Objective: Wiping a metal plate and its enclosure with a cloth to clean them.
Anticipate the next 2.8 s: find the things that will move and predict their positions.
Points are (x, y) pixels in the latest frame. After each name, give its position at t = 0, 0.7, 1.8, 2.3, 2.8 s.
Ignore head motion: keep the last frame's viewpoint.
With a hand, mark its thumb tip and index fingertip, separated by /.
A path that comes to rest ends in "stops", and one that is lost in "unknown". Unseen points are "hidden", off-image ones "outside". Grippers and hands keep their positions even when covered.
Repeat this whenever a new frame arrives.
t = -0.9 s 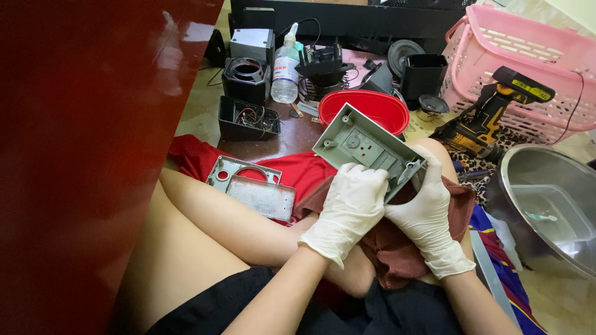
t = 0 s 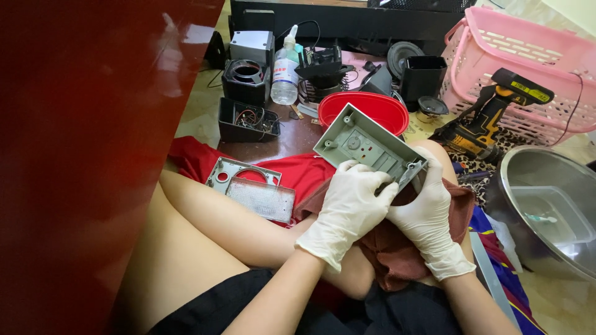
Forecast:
left hand: (396, 185)/(391, 182) (390, 181)/(385, 186) (393, 184)/(390, 184) (400, 175)/(400, 181) (410, 179)/(390, 193)

